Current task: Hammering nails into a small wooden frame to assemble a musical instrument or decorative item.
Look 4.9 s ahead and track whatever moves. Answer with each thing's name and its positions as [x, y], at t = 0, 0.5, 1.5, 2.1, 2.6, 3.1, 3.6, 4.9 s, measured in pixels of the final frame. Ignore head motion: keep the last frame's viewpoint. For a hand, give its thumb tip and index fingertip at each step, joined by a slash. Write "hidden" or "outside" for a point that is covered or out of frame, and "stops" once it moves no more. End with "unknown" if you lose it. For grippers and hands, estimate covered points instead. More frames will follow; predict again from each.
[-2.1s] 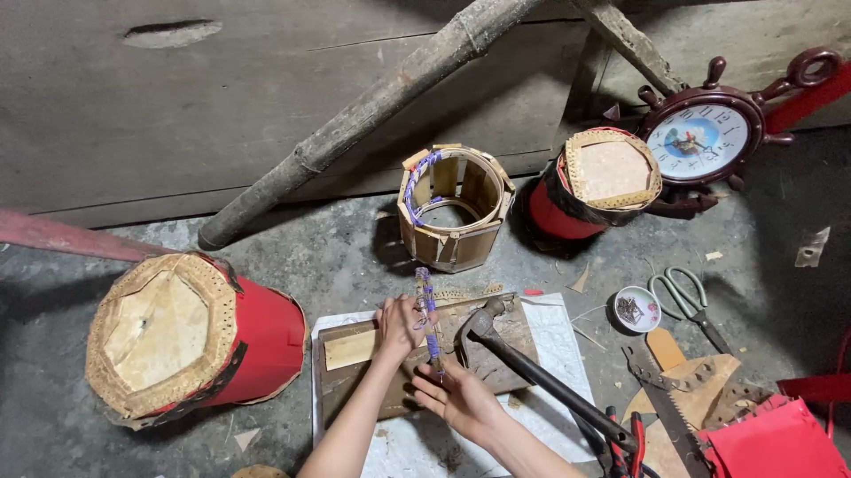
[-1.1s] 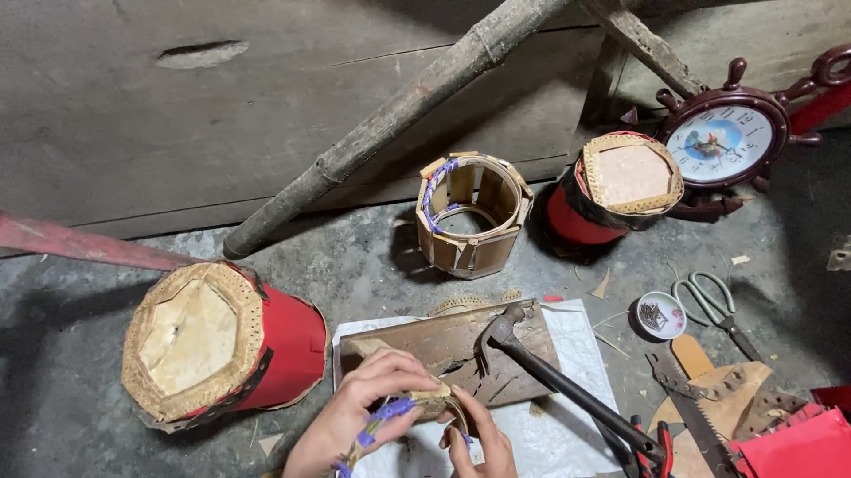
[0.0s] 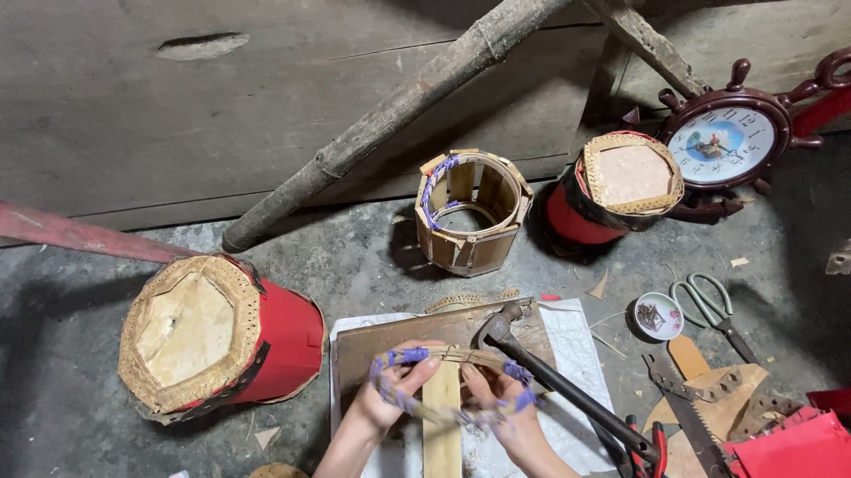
purple-wrapped bamboo hoop with attached slat: [447, 386] [439, 385] [441, 358] [418, 331] [420, 327] [450, 363] [435, 340] [409, 327]
left hand: [437, 361]/[445, 350] [435, 363]/[429, 376] [441, 357]/[437, 380] [413, 354]/[416, 347] [401, 346]/[399, 342] [413, 346]/[420, 353] [415, 348]/[418, 351] [396, 375]/[376, 357]
right hand: [466, 373]/[461, 365] [462, 369]/[452, 362] [458, 367]/[452, 361] [451, 395]/[443, 384] [466, 393]/[471, 357] [504, 350]/[491, 333] [465, 391]/[468, 361] [447, 463]/[440, 462]

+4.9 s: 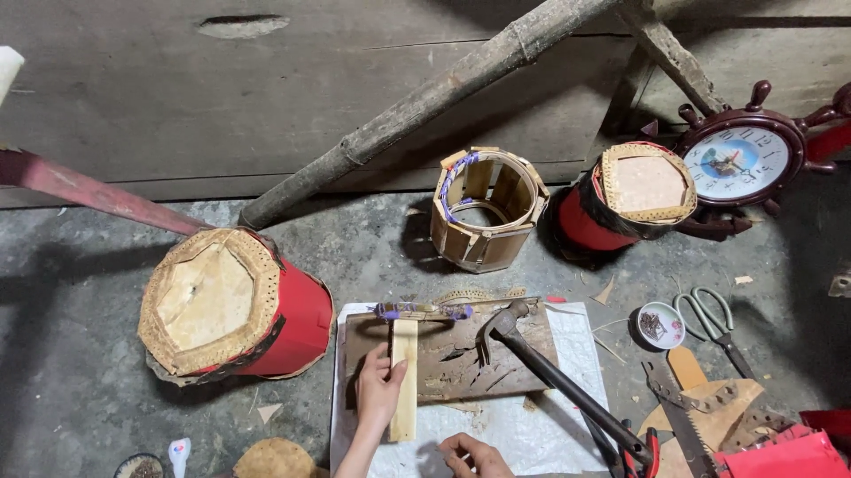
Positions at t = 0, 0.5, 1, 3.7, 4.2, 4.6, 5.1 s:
purple-wrapped bamboo hoop with attached slat: [418, 319] [424, 319] [404, 313] [400, 330] stops
black-handled claw hammer: [560, 380] [560, 380] [560, 380] [636, 449] [626, 441] stops
left hand: [403, 363]/[384, 345] [403, 395]/[393, 390] [399, 395]/[395, 389] outside outside outside outside

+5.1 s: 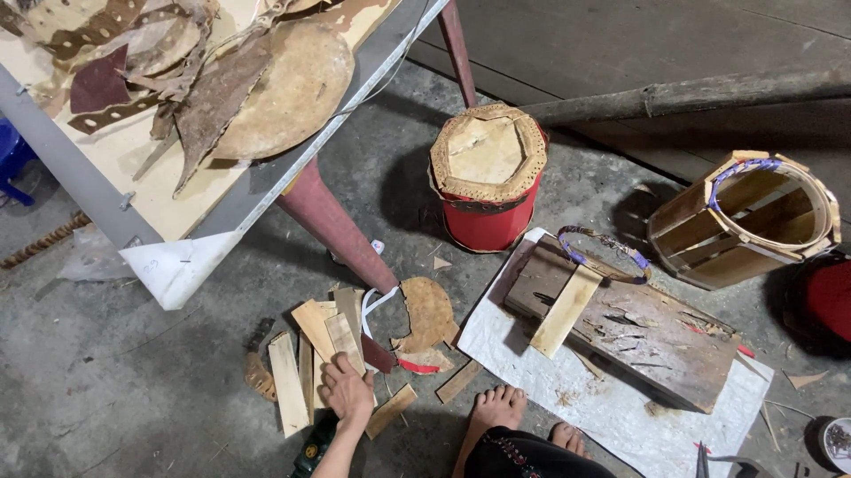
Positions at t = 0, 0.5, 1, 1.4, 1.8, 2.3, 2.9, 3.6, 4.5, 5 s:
purple-wrapped bamboo hoop with attached slat: [596, 266] [596, 266] [596, 266] [596, 266] [596, 266] [596, 266] [649, 284] [662, 280] [624, 259] [620, 252]
loose pale wooden slat: [346, 348] [430, 322] [554, 324] [602, 303] [592, 323] [532, 331] [527, 323] [589, 320] [566, 291] [559, 284]
left hand: [370, 372]/[342, 359] [414, 336]/[419, 322] [532, 341]/[542, 324] [572, 334]/[576, 321] [568, 347]/[572, 341] [524, 329]/[524, 317] [521, 321]/[518, 310] [577, 311]/[575, 297] [572, 287]/[570, 270] [559, 275]/[568, 258]
right hand: [486, 401]/[498, 399] [530, 395]/[522, 399] [616, 330]/[604, 313] [606, 304]/[598, 302] [597, 324]/[591, 326] [651, 283]/[687, 263] [682, 302]/[671, 297] [691, 299]/[679, 289] [642, 284]/[633, 279] [647, 281]/[639, 276]

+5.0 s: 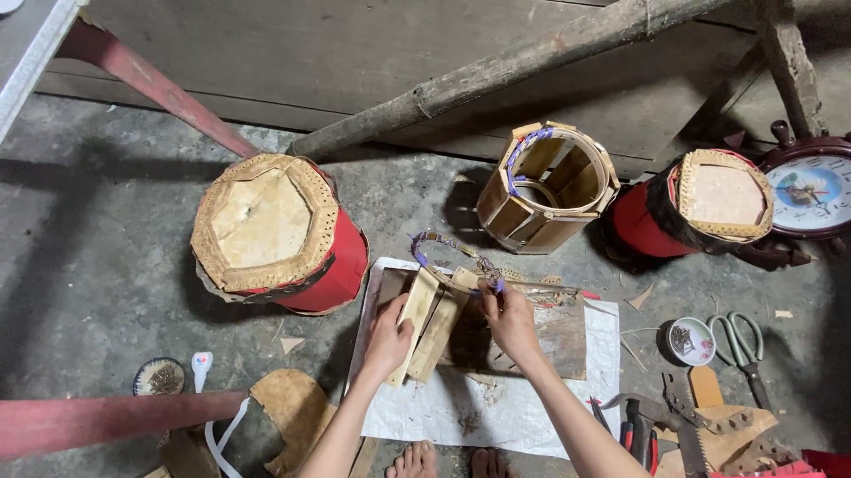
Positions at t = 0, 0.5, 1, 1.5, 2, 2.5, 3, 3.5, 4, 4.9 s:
purple-wrapped bamboo hoop with attached slat: [455, 270] [456, 277] [457, 267] [459, 268] [471, 279] [472, 283] [478, 285] stops
loose pale wooden slat: [412, 325] [418, 313] [420, 297] [413, 314] [413, 314] [413, 314] [422, 311] [413, 323] stops
left hand: [407, 321]/[410, 296] [410, 320]/[410, 296] [420, 322]/[412, 294] [443, 364]/[433, 333] [442, 363]/[434, 337] [438, 362]/[431, 336] [437, 313]/[431, 308] [453, 285]/[437, 264] [449, 289]/[439, 277] [457, 289]/[440, 274]
right hand: [486, 296]/[478, 292] [490, 302]/[485, 290] [491, 293]/[487, 282] [495, 294]/[497, 276] [504, 307]/[503, 282] [507, 309]/[502, 289] [508, 311]/[502, 295] [508, 309]/[500, 298] [509, 308]/[501, 298] [504, 321]/[526, 303]

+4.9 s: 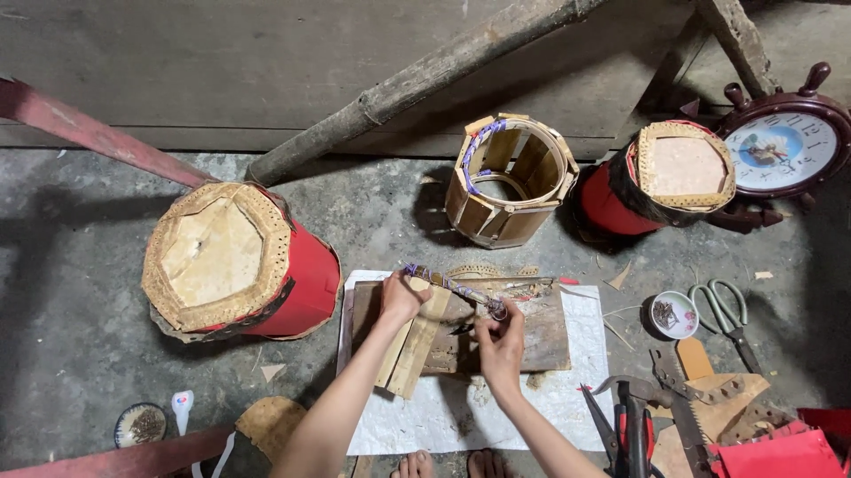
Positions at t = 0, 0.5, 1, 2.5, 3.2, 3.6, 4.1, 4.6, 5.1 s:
loose pale wooden slat: [396, 337] [395, 338] [397, 338] [398, 339] [403, 346] [401, 346] [409, 345] [414, 338] [418, 333]
left hand: [432, 295]/[414, 282] [433, 289]/[409, 277] [428, 293]/[416, 283] [436, 283]/[401, 268] [436, 285]/[410, 270] [427, 288]/[431, 278] [445, 285]/[428, 280] [434, 287]/[435, 279] [439, 283]/[437, 281]
right hand: [479, 323]/[499, 302] [451, 331]/[454, 307] [446, 332]/[448, 296] [436, 330]/[446, 301] [435, 360]/[422, 334] [491, 390]/[478, 366] [702, 340]/[693, 335] [668, 308]/[674, 312] [686, 319]/[674, 314]

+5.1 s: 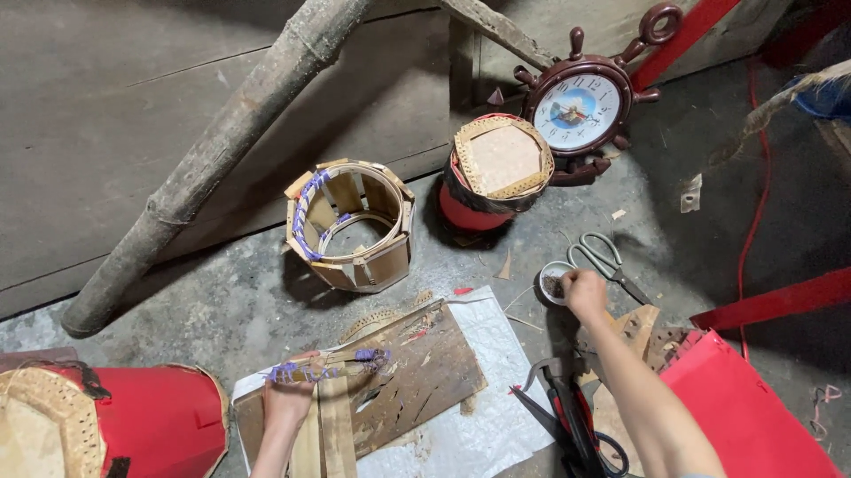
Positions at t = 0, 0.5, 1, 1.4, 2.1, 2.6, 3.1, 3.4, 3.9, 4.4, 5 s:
purple-wrapped bamboo hoop with attached slat: [328, 368] [331, 364] [341, 359] stops
loose pale wooden slat: [306, 439] [306, 441] [302, 453] [299, 455] [297, 458] [282, 468] stops
small metal nail: [560, 280] [576, 279] [369, 427] hidden hidden hidden [339, 397] [329, 407] [323, 374] hidden hidden
left hand: [321, 364]/[321, 361] [315, 375]/[317, 355] [319, 368]/[319, 355] [320, 369]/[298, 368] [316, 383]/[300, 357] [339, 408]/[334, 396] [345, 399]/[339, 391] [328, 411]/[327, 406] [322, 376]/[325, 370] [324, 366]/[333, 377] [325, 389]/[336, 386]
right hand: [570, 286]/[560, 285] [575, 280]/[575, 285] [374, 428]/[378, 436] [370, 422]/[340, 414] [361, 402]/[336, 388] [346, 400]/[336, 372] [346, 397]/[336, 373] [347, 396]/[337, 368] [359, 401]/[349, 390] stops

